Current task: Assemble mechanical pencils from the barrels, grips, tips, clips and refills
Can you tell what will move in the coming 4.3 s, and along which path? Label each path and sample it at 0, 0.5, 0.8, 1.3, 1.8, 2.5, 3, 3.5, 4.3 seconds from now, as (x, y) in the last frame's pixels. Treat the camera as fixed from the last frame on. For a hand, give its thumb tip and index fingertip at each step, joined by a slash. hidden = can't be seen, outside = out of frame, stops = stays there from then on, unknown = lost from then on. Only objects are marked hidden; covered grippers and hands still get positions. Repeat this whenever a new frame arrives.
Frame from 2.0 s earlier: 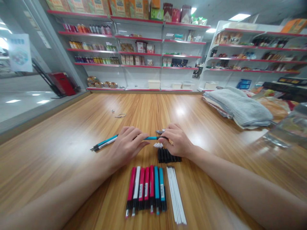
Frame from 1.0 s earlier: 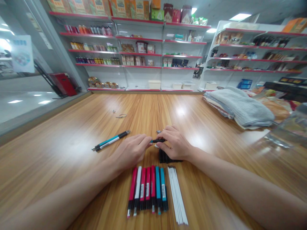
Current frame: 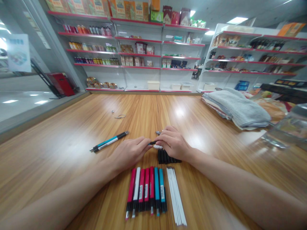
blue pencil barrel: hidden hidden hidden hidden (143, 146) (140, 147) hidden hidden (123, 138)
black rubber grip: (153, 142) (153, 142) (152, 142) (155, 140) (158, 140) (160, 139) (160, 141) (181, 150) (183, 156)
left hand: (150, 148)/(147, 148) (150, 147)/(149, 147) (150, 147)/(149, 146) (148, 146)/(148, 146) (150, 147)/(140, 149) (148, 148)/(136, 152) (149, 148)/(143, 151) (138, 132)/(139, 145) (125, 125)/(122, 129)
right hand: (158, 143)/(156, 141) (159, 143)/(156, 142) (160, 143)/(157, 144) (161, 139)/(158, 138) (163, 137)/(161, 139) (165, 134)/(163, 138) (162, 135)/(160, 138) (179, 144)/(181, 144) (179, 150)/(181, 149)

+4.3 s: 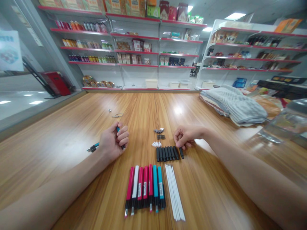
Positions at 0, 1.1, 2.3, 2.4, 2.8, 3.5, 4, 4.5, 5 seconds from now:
blue pencil barrel: (120, 137) (126, 137) (126, 137) (126, 137) (127, 136) (127, 137) hidden hidden hidden
white refill: hidden (128, 124) (128, 123) (128, 123) (129, 123) (129, 124) (140, 129) (150, 146) (169, 140)
left hand: (122, 124)/(120, 128) (131, 126)/(130, 132) (131, 125)/(130, 132) (132, 125)/(131, 133) (131, 125)/(130, 133) (132, 125)/(131, 133) (141, 134)/(140, 141) (148, 153)/(151, 153) (145, 144)/(146, 148)
right hand: (178, 147)/(180, 146) (182, 149)/(178, 145) (179, 150)/(179, 148) (179, 150)/(179, 148) (190, 161)/(192, 158) (182, 167)/(190, 167) (174, 125)/(180, 131) (152, 147)/(155, 146) (179, 129)/(183, 133)

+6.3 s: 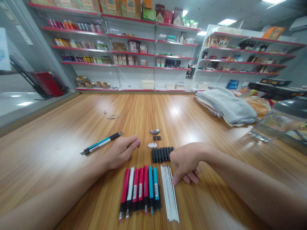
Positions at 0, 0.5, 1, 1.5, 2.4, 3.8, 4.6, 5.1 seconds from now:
blue pencil barrel: hidden hidden (139, 132) (151, 136) (161, 127) (165, 127) (152, 135) (109, 182)
left hand: (139, 142)/(138, 149) (138, 141)/(140, 145) (131, 130)/(136, 131) (143, 140)/(144, 144) (147, 137)/(150, 141) (146, 145)/(146, 146) (144, 134)/(146, 137) (117, 176)/(120, 170)
right hand: (174, 187)/(191, 184) (174, 186)/(190, 182) (154, 148)/(149, 135) (160, 135)/(159, 133) (169, 123)/(168, 130) (171, 122)/(170, 126) (162, 134)/(159, 131) (167, 127)/(163, 128)

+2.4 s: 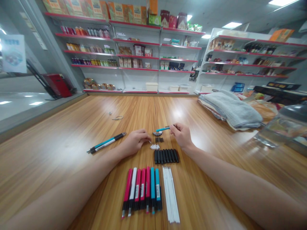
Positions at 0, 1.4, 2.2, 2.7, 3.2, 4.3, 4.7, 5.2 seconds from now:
blue pencil barrel: (164, 129) (167, 129) (154, 137) (112, 182) (115, 187) (122, 191) stops
left hand: (149, 139)/(152, 142) (149, 146)/(149, 147) (147, 136)/(148, 139) (120, 176)/(123, 169) (126, 170)/(122, 171) (127, 174)/(120, 177) (127, 163)/(123, 165) (106, 148)/(103, 147)
right hand: (171, 125)/(171, 132) (174, 125)/(172, 129) (164, 136)/(161, 133) (169, 130)/(165, 130) (169, 130)/(165, 132) stops

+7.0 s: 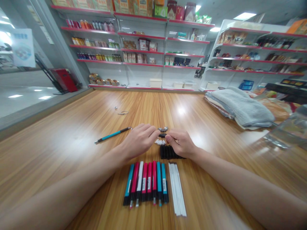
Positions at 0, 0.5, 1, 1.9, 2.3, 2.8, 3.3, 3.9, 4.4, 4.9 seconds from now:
white mechanical pencil: (158, 135) (158, 134) (159, 134) (158, 134) (153, 132) stops
silver pencil tip: hidden hidden hidden hidden (167, 132) (173, 123) (169, 121) (169, 122) (166, 127) (166, 127)
left hand: (156, 136)/(157, 136) (159, 137)/(157, 138) (158, 138)/(157, 137) (157, 138)/(153, 137) (152, 134)/(149, 135) (151, 132)/(149, 134) (151, 131)/(148, 134) stops
right hand: (166, 137)/(170, 143) (166, 135)/(171, 142) (165, 135)/(169, 143) (164, 135)/(167, 141) (168, 132)/(169, 136) (175, 124)/(172, 125) (173, 122)/(170, 121) (171, 122)/(169, 122) (168, 125)/(166, 125) (170, 125)/(166, 125)

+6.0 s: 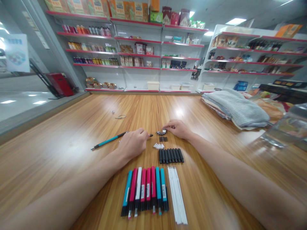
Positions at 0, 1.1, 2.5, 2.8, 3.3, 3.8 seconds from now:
white mechanical pencil: (150, 135) (149, 135) (160, 138) (159, 144) (158, 144) (156, 143)
left hand: (149, 136)/(144, 139) (148, 136)/(144, 139) (155, 145)/(162, 140) (156, 147)/(153, 149) (152, 146)/(152, 149) (152, 146)/(152, 147)
right hand: (167, 128)/(163, 128) (167, 128)/(162, 129) (162, 143)/(164, 144) (165, 144)/(172, 149) (165, 144)/(169, 147) (168, 140)/(172, 145)

